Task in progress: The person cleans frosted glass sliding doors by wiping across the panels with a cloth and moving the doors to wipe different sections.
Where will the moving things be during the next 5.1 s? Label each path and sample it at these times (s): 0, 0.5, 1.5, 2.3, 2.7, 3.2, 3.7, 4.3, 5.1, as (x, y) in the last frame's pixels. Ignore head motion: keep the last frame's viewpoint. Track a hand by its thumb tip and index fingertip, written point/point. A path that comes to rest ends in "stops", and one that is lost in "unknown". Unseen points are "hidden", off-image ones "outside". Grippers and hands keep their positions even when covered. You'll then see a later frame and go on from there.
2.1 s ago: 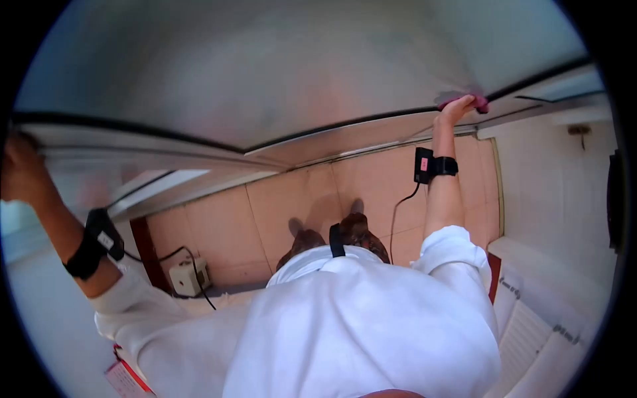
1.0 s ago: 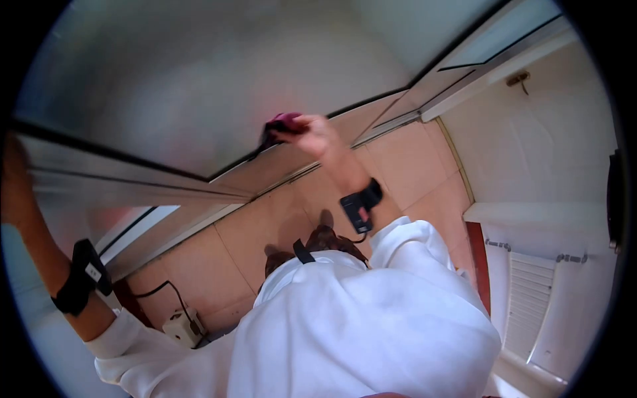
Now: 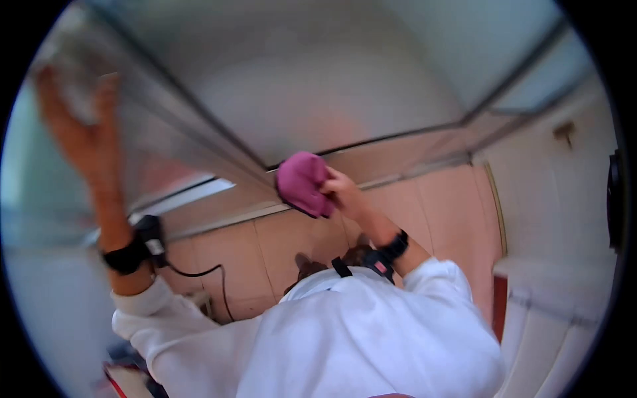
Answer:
pink cleaning cloth with black trim: (304, 184) (264, 258) (123, 214) (37, 108) hidden hidden hidden hidden hidden
left hand: (116, 67)/(67, 54) (259, 266)/(260, 258) (130, 301)/(123, 294) (30, 206)/(18, 205) (35, 205)/(21, 203) (32, 208)/(18, 206) (29, 208)/(17, 205) (36, 233)/(21, 235) (29, 217)/(15, 215)
right hand: (322, 190)/(305, 166) (258, 236)/(252, 241) (125, 201)/(120, 196) unknown

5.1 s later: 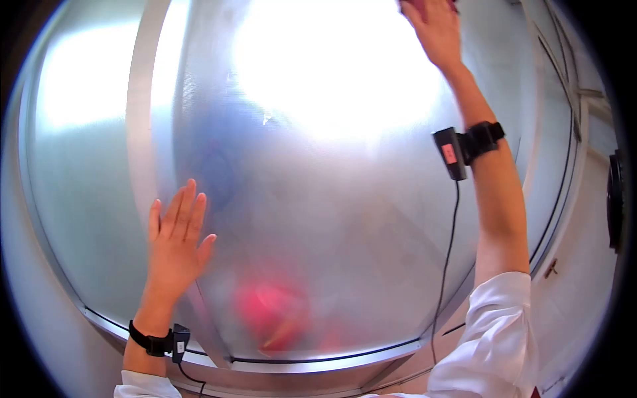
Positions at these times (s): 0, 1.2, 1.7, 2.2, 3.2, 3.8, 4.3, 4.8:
pink cleaning cloth with black trim: (426, 5) (200, 141) (480, 104) (466, 184) (427, 171) (443, 270) (214, 271) (352, 306)
left hand: (205, 237)/(199, 193) (173, 211)/(153, 177) (175, 201)/(155, 167) (180, 204)/(158, 171) (169, 214)/(151, 182) (187, 214)/(168, 187) (176, 218)/(158, 192) (161, 216)/(144, 190)
right hand: (405, 6)/outside (185, 183)/(180, 145) (459, 117)/(472, 93) (448, 188)/(470, 170) (410, 187)/(425, 153) (426, 266)/(455, 256) (213, 295)/(202, 272) (345, 319)/(345, 304)

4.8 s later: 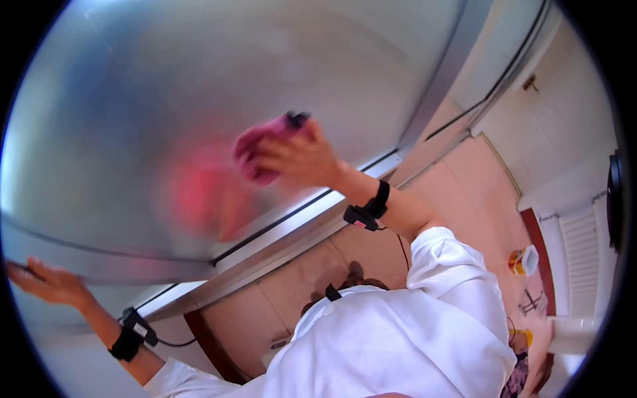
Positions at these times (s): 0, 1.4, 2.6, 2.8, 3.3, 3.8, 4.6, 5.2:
pink cleaning cloth with black trim: (271, 148) (222, 234) (266, 225) (217, 256) (303, 204) (350, 151) (242, 172) hidden
right hand: (272, 168)/(257, 151) (241, 230)/(221, 236) (260, 215)/(259, 213) (227, 235)/(221, 236) (311, 183)/(305, 182) (321, 170)/(343, 146) (248, 194)/(229, 191) unknown

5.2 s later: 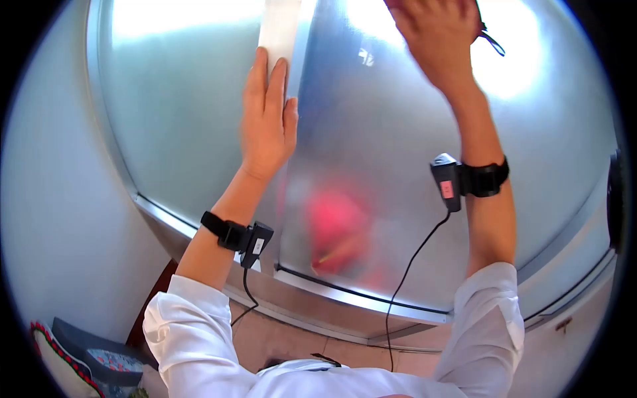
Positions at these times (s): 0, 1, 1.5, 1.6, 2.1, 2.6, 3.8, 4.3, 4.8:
pink cleaning cloth with black trim: (438, 10) (607, 148) hidden hidden hidden hidden hidden hidden hidden

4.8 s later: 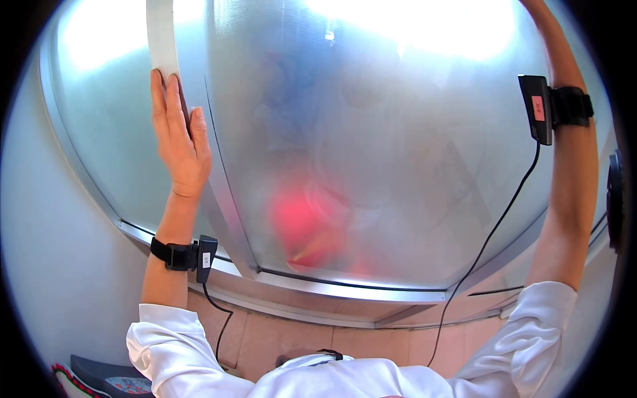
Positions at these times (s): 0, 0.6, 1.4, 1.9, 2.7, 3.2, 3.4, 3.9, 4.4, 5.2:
pink cleaning cloth with black trim: hidden (431, 111) (239, 354) (183, 320) (76, 150) (69, 160) (67, 156) (37, 92) (162, 102) (55, 102)
left hand: (196, 105)/(175, 75) (193, 109)/(166, 81) (228, 367)/(225, 358) (173, 323)/(175, 315) (79, 150)/(75, 144) (66, 152)/(62, 147) (61, 146)/(57, 140) unknown

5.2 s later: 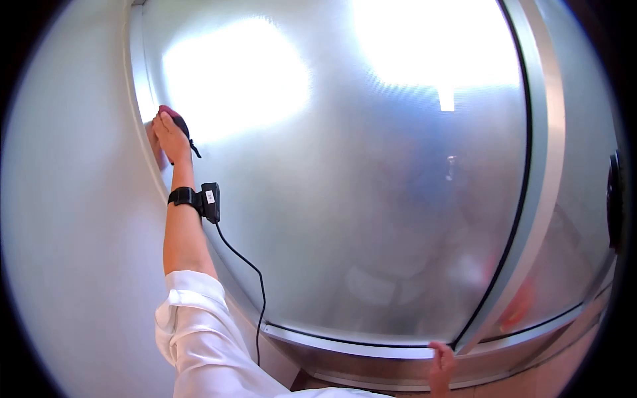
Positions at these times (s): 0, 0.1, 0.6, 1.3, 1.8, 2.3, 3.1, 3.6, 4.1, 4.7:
pink cleaning cloth with black trim: (171, 126) (173, 141) (189, 117) (157, 112) (141, 149) (149, 123) (247, 205) (163, 193) (145, 201) (197, 258)
left hand: (165, 116)/(163, 113) (159, 123)/(165, 121) (196, 97)/(181, 84) (152, 92)/(147, 78) (135, 145)/(133, 138) (145, 120)/(145, 107) (256, 236)/(255, 203) (169, 196)/(159, 179) (147, 200)/(138, 190) (202, 260)/(188, 252)
right hand: (435, 351)/(434, 344) (453, 338)/(462, 324) (339, 304)/(351, 297) (354, 302)/(373, 300) (360, 303)/(379, 302) (331, 290)/(353, 289) (326, 287)/(344, 285) (337, 291)/(359, 289) (335, 286)/(359, 282) (322, 283)/(346, 282)

